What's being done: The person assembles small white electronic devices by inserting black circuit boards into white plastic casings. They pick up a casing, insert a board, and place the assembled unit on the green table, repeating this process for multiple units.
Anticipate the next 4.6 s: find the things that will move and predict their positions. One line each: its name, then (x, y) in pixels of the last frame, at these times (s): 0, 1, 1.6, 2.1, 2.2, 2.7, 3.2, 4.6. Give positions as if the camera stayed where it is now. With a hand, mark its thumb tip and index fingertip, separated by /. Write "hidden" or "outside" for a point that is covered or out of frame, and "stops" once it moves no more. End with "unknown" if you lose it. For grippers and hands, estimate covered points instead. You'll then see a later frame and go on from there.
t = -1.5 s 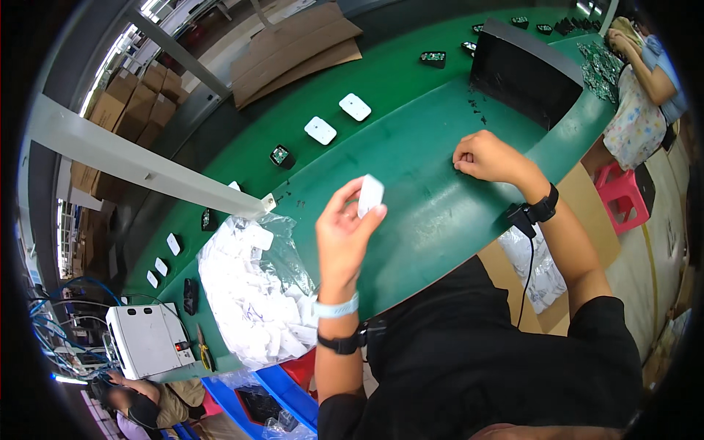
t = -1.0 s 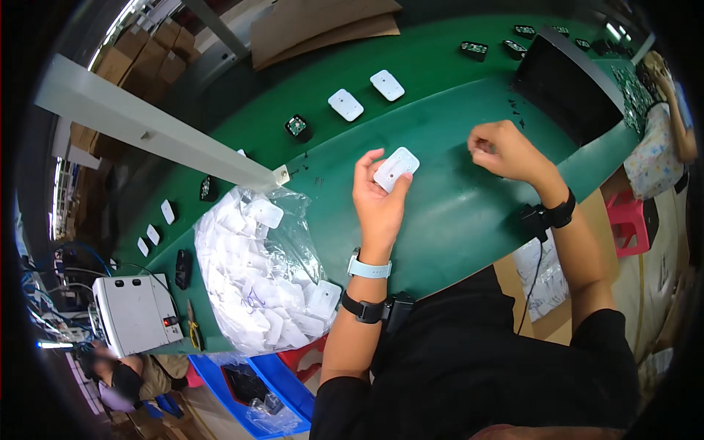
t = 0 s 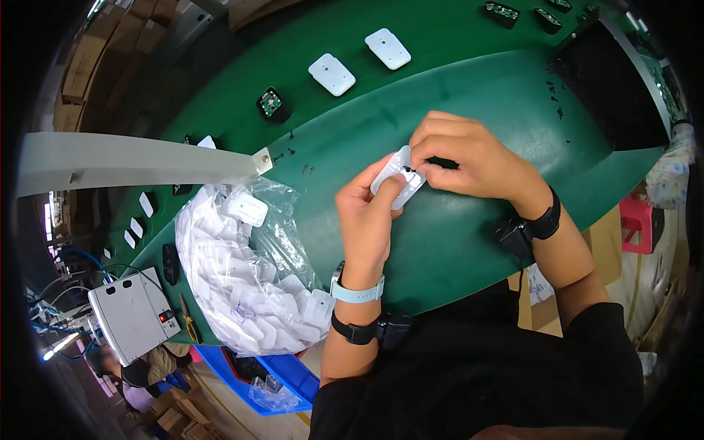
white plastic cover: (398, 178) (397, 191) (388, 178) (394, 176) (397, 177) (398, 176) (436, 122) (397, 175)
black housing with circuit board: (181, 188) (181, 188) (181, 188) (181, 188) (181, 188) (181, 188) (181, 188) (356, 211)
small black plastic pin: (408, 169) (404, 183) (401, 175) (403, 173) (403, 173) (398, 174) (439, 114) hidden
left hand: (398, 175)/(400, 156) (384, 187)/(406, 167) (393, 175)/(400, 159) (396, 177)/(398, 161) (400, 175)/(399, 160) (389, 179)/(398, 161) (152, 210)/(152, 195) (359, 236)/(333, 211)
right hand: (426, 168)/(425, 162) (425, 186)/(422, 179) (420, 176)/(415, 167) (417, 165)/(407, 142) (414, 172)/(401, 151) (409, 210)/(375, 151) (453, 138)/(406, 89) (415, 210)/(388, 165)

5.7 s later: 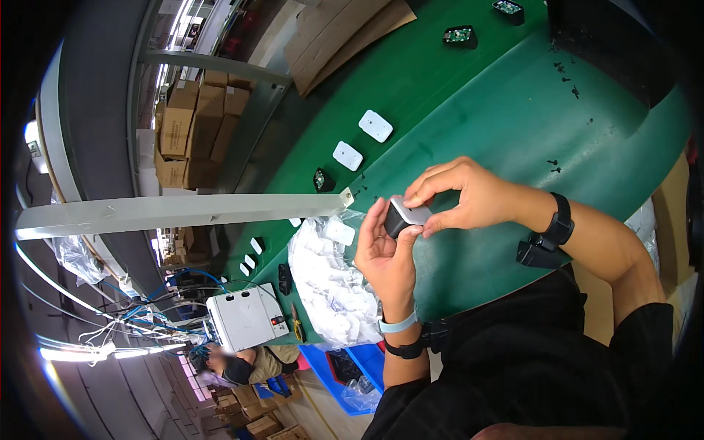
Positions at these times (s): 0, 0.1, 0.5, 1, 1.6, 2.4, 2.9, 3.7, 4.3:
left hand: (415, 223)/(380, 198) (418, 223)/(386, 198) (422, 229)/(385, 208) (400, 222)/(389, 205) (412, 233)/(390, 220) (405, 236)/(385, 215) (395, 229)/(385, 210) stops
right hand: (430, 233)/(409, 206) (430, 232)/(409, 206) (431, 231)/(414, 211) (426, 233)/(411, 213) (424, 225)/(412, 200) (427, 233)/(412, 205) (424, 220)/(415, 205) (429, 235)/(408, 203) (429, 235)/(410, 203)

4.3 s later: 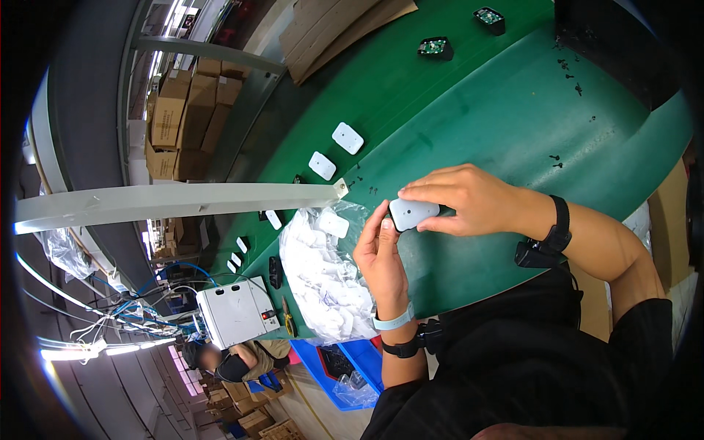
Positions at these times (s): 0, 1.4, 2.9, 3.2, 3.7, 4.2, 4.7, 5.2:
white plastic cover: (412, 212) (412, 216) (416, 199) (375, 119) (340, 146) stops
black housing with circuit board: hidden hidden (413, 185) (384, 106) hidden hidden hidden hidden
white plastic cover: hidden hidden hidden hidden (397, 306) (387, 292) (460, 244) (454, 261)
small black plastic pin: hidden hidden hidden hidden hidden hidden (500, 238) (459, 258)
left hand: (386, 220)/(383, 202) (388, 222)/(384, 205) (412, 223)/(386, 205) (377, 272)/(368, 258) (397, 299)/(385, 284) (392, 288)/(385, 284) (471, 254)/(462, 220) (468, 271)/(458, 239)
right hand: (427, 229)/(407, 195) (428, 229)/(408, 199) (421, 194)/(400, 173) (380, 120)/(374, 102) (516, 198)/(517, 193) (595, 120)/(594, 116) (512, 237)/(515, 232) (472, 260)/(474, 254)

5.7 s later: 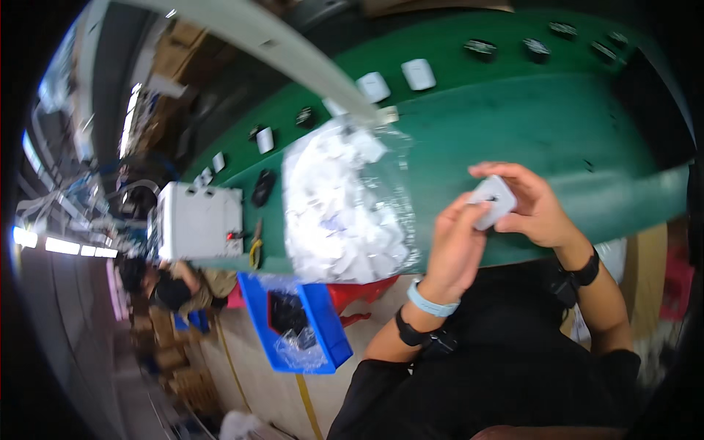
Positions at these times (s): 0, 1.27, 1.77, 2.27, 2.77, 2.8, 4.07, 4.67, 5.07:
white plastic cover: (492, 202) (472, 161) (496, 151) (475, 137) (468, 148) (468, 149) (438, 86) (399, 76) (399, 76)
black housing with circuit board: (255, 133) (227, 147) (462, 182) (455, 152) (457, 153) (457, 154) (449, 81) hidden hidden
small black plastic pin: (492, 199) (474, 164) (494, 147) hidden hidden hidden hidden hidden hidden
left hand: (481, 202)/(493, 188) (228, 149)/(210, 147) (467, 198)/(445, 156) (462, 163)/(442, 130) (462, 164)/(444, 133) (461, 164)/(443, 134) (415, 167)/(399, 145) (384, 175)/(378, 172) (416, 184)/(394, 174)
right hand: (497, 228)/(486, 167) (478, 178)/(468, 146) (509, 158)/(477, 122) (487, 166)/(470, 123) (481, 170)/(467, 127) (481, 171)/(467, 127) (440, 90)/(436, 73) (442, 155)/(441, 145) (603, 178)/(601, 175)

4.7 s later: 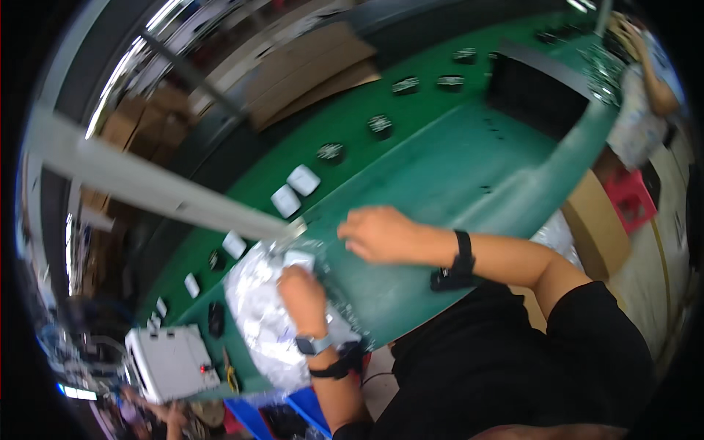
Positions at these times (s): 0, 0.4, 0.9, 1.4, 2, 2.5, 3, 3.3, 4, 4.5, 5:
white plastic cover: hidden (325, 272) (418, 268) (422, 288) (413, 298) (356, 273) (363, 234) (362, 235) (350, 240) (342, 232) (343, 228)
black housing with circuit board: (216, 261) (216, 261) (216, 261) (216, 261) (216, 261) (216, 261) (212, 259) (192, 266) (329, 255) (334, 242) (334, 234)
small black plastic pin: hidden (499, 186) (491, 191) hidden hidden (356, 268) (364, 230) (363, 230) (347, 237) hidden hidden
left hand: (313, 278)/(307, 277) (340, 280)/(319, 281) (428, 276)/(408, 254) (435, 293)/(415, 269) (419, 293)/(411, 279) (338, 296)/(338, 285) (217, 255)/(203, 258) (199, 263)/(187, 267) (333, 258)/(319, 236) (340, 247)/(323, 225) (344, 240)/(321, 221)
right hand: (354, 246)/(350, 237) (507, 190)/(505, 188) (496, 200)/(496, 197) (439, 285)/(439, 280) (426, 292)/(414, 274) (369, 286)/(339, 257) (375, 241)/(349, 220) (375, 240)/(348, 222) (359, 250)/(342, 230) (359, 246)/(340, 226) (357, 244)/(341, 217)

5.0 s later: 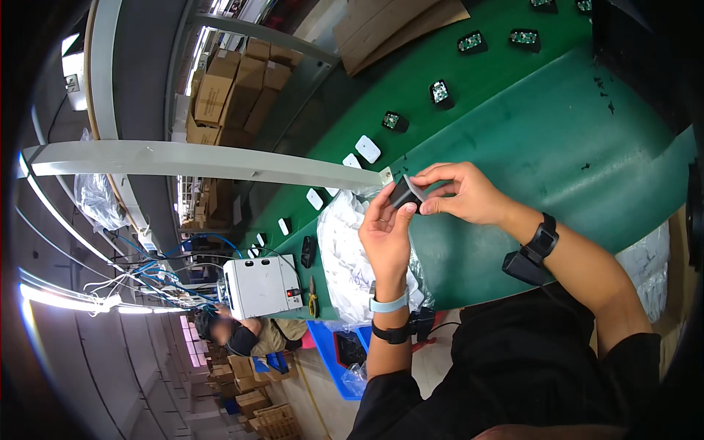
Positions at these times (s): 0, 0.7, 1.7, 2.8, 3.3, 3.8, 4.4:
white plastic cover: (416, 190) (426, 207) (464, 86) (440, 97) stops
black housing with circuit board: (405, 197) (434, 209) (480, 73) hidden hidden hidden hidden
small black plastic pin: hidden hidden hidden (580, 161) (490, 140) (489, 153) (491, 164)
left hand: (413, 205)/(393, 182) (422, 208)/(414, 188) (394, 255)/(387, 244) (488, 155)/(487, 134) (480, 153)/(474, 137) (491, 161)/(484, 142) (491, 171)/(495, 157)
right hand: (422, 212)/(410, 182) (435, 216)/(417, 183) (474, 87)/(472, 73) (590, 164)/(588, 161) (494, 144)/(492, 136) (503, 158)/(499, 152) (507, 165)/(505, 160)

